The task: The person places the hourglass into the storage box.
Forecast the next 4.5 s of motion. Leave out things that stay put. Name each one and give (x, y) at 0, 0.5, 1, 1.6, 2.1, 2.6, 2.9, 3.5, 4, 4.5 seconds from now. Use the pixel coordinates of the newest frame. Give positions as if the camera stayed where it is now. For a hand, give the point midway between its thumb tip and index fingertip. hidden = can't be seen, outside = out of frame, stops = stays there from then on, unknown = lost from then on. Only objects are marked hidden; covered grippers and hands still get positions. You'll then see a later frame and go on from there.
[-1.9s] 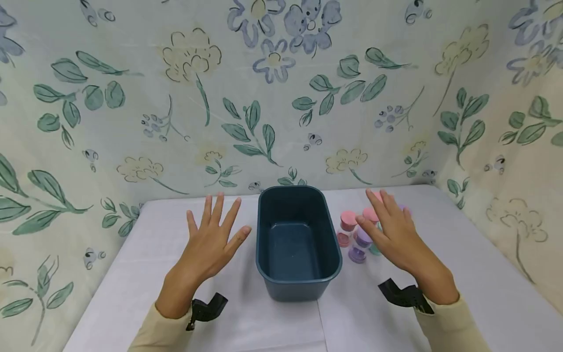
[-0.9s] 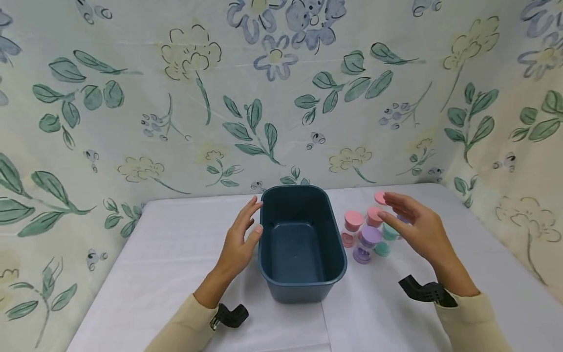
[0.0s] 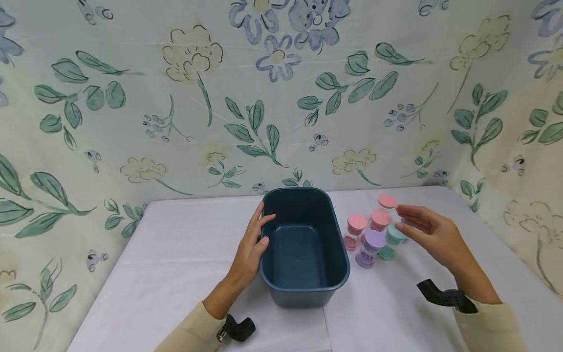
teal hourglass: (391, 242) (391, 242) (391, 242) (391, 243) (392, 244) (394, 245) (399, 245) (401, 243) (403, 240) (402, 238)
right hand: (404, 217) (401, 226) (398, 230) (398, 231) (398, 231) (402, 231) (406, 229) (408, 227) (411, 224) (412, 222)

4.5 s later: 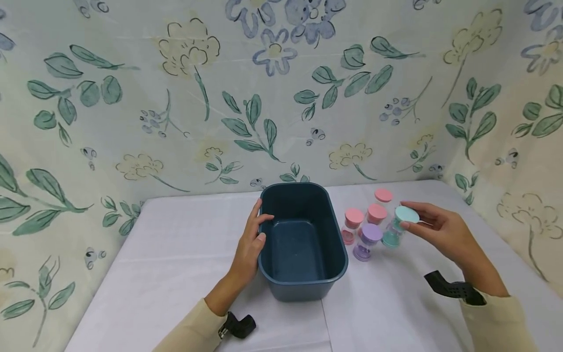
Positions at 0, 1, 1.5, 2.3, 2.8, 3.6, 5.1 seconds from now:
teal hourglass: (398, 227) (406, 215) (399, 216) (385, 208) (374, 204) (357, 205) (306, 236)
right hand: (408, 215) (417, 204) (411, 203) (397, 195) (385, 192) (368, 192) (309, 223)

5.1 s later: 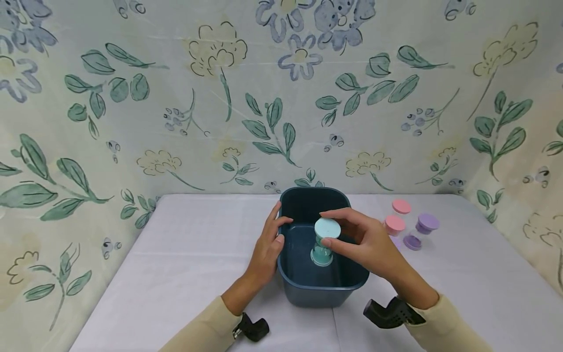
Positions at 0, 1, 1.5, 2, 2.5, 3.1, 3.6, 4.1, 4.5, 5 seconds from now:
teal hourglass: (325, 242) (307, 256) (304, 261) (303, 264) (302, 266) (302, 271) stops
right hand: (329, 230) (307, 247) (305, 254) (305, 258) (304, 261) (304, 268) stops

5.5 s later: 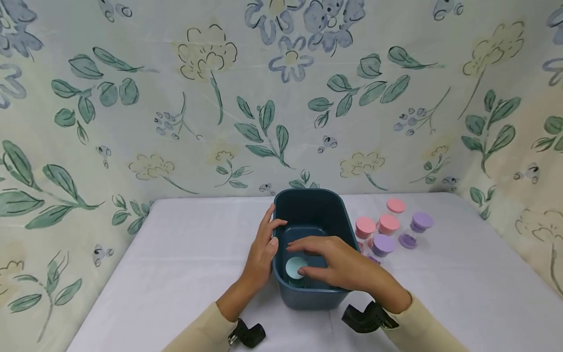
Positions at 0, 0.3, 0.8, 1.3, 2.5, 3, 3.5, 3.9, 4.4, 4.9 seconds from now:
right hand: (297, 263) (298, 261) (302, 254) (310, 244) (375, 216) (390, 209) (400, 205) (399, 205) (396, 209) (394, 213)

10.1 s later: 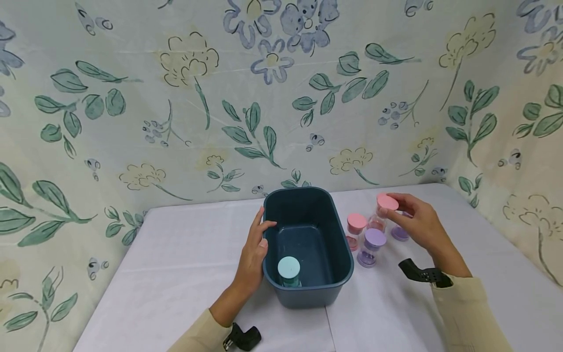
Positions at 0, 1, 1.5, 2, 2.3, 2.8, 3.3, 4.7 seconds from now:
pink hourglass: (382, 214) (384, 211) (385, 210) (385, 208) (385, 206) (386, 204) (384, 204) (376, 204)
right hand: (390, 203) (395, 196) (397, 196) (396, 193) (396, 192) (395, 189) (394, 190) (386, 191)

